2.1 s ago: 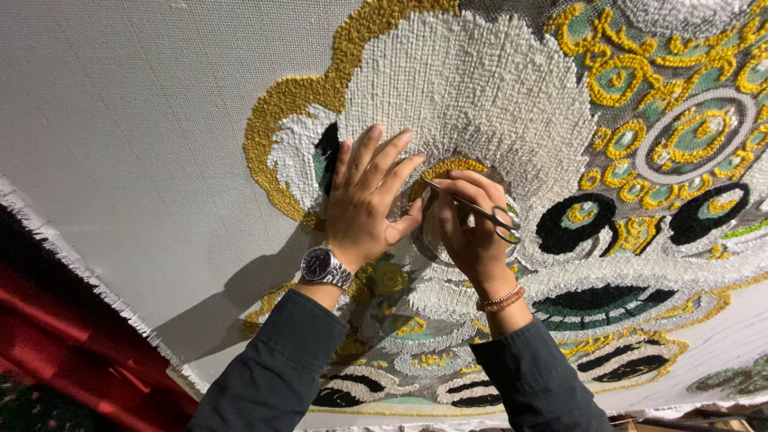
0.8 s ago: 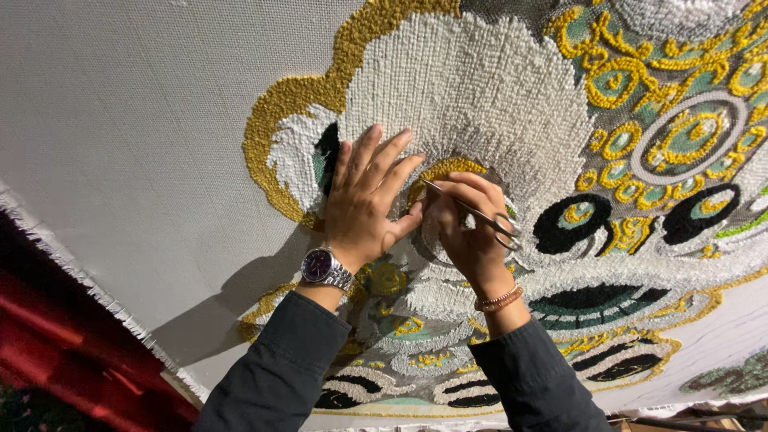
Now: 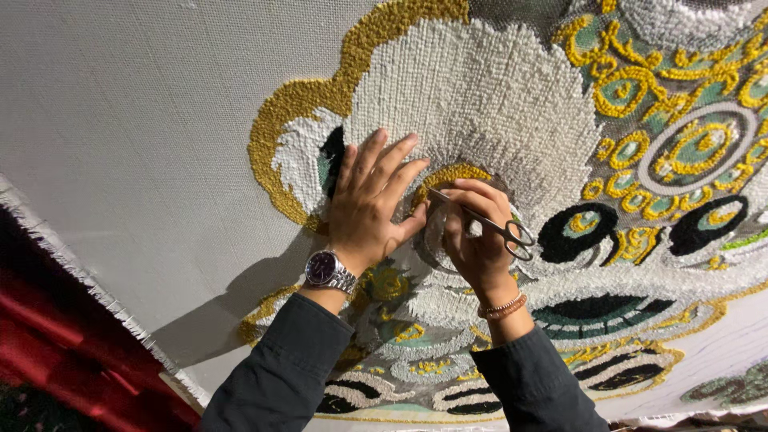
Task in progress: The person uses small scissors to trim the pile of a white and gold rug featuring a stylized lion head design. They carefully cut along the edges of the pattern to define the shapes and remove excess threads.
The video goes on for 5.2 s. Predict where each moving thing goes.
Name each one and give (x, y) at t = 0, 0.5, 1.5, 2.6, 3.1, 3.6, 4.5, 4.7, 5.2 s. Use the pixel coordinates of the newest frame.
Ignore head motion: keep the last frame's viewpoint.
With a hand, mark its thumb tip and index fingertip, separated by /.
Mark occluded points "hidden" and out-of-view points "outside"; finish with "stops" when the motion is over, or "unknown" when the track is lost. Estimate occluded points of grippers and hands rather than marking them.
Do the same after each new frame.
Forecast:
small metal scissors: (485, 222) (472, 212) (474, 214) (478, 218) stops

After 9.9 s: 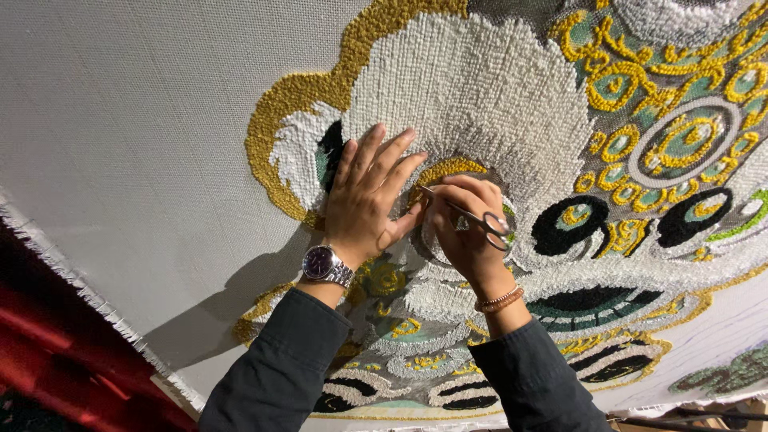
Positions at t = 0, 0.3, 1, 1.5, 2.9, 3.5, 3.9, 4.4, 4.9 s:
small metal scissors: (468, 215) (471, 219) (472, 218) (481, 236) (458, 236) (462, 233) (471, 233) (462, 224) (461, 227)
left hand: (423, 202)/(420, 156) (423, 204)/(422, 156) (429, 213)/(422, 155) (430, 214)/(422, 160) (420, 221)/(424, 167) (420, 218)/(422, 167) (423, 217)/(418, 170) (414, 211)/(419, 169) (417, 210)/(420, 168)
right hand: (438, 206)/(439, 191) (439, 202)/(442, 193) (437, 201)/(442, 191) (447, 216)/(450, 207) (429, 224)/(430, 213) (427, 221)/(432, 207) (433, 223)/(438, 211) (430, 219)/(430, 206) (428, 214)/(430, 206)

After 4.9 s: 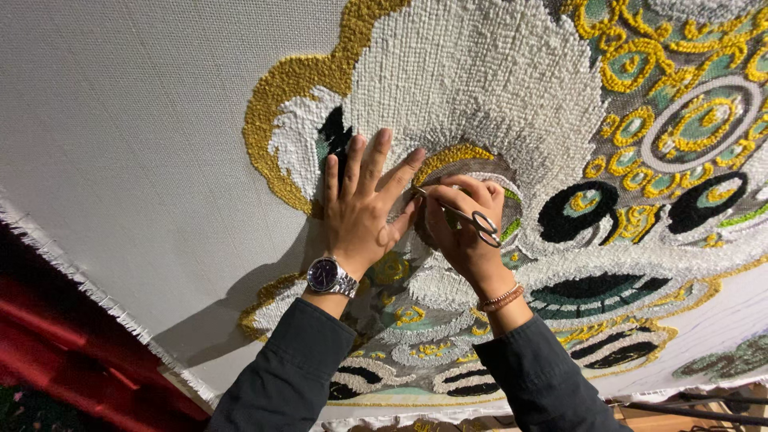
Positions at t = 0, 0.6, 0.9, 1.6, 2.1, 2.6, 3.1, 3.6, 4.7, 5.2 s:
left hand: (417, 199)/(420, 155) (421, 204)/(419, 156) (417, 201)/(419, 154) (419, 203)/(418, 156) (415, 199)/(417, 155) (418, 204)/(418, 155) (416, 200)/(419, 154) (415, 197)/(419, 153) (403, 191)/(417, 152) (405, 190)/(419, 153)

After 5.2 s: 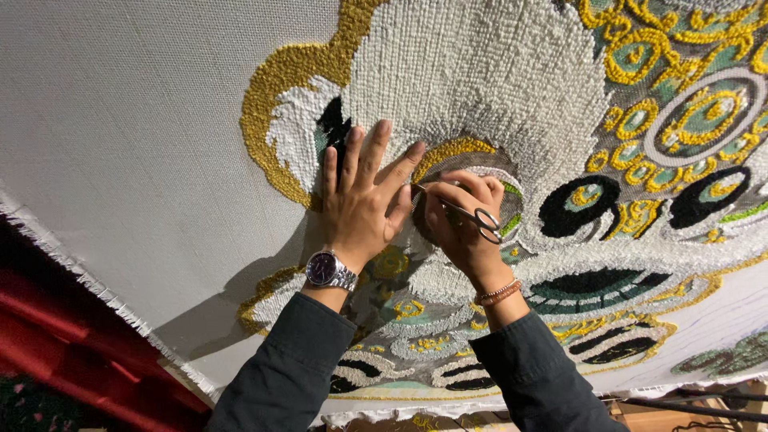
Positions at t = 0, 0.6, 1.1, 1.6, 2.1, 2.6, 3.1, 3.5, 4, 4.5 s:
small metal scissors: (462, 210) (475, 219) (474, 222) (474, 223) (467, 218) (460, 216) (465, 220) (462, 217) (471, 223) (468, 224)

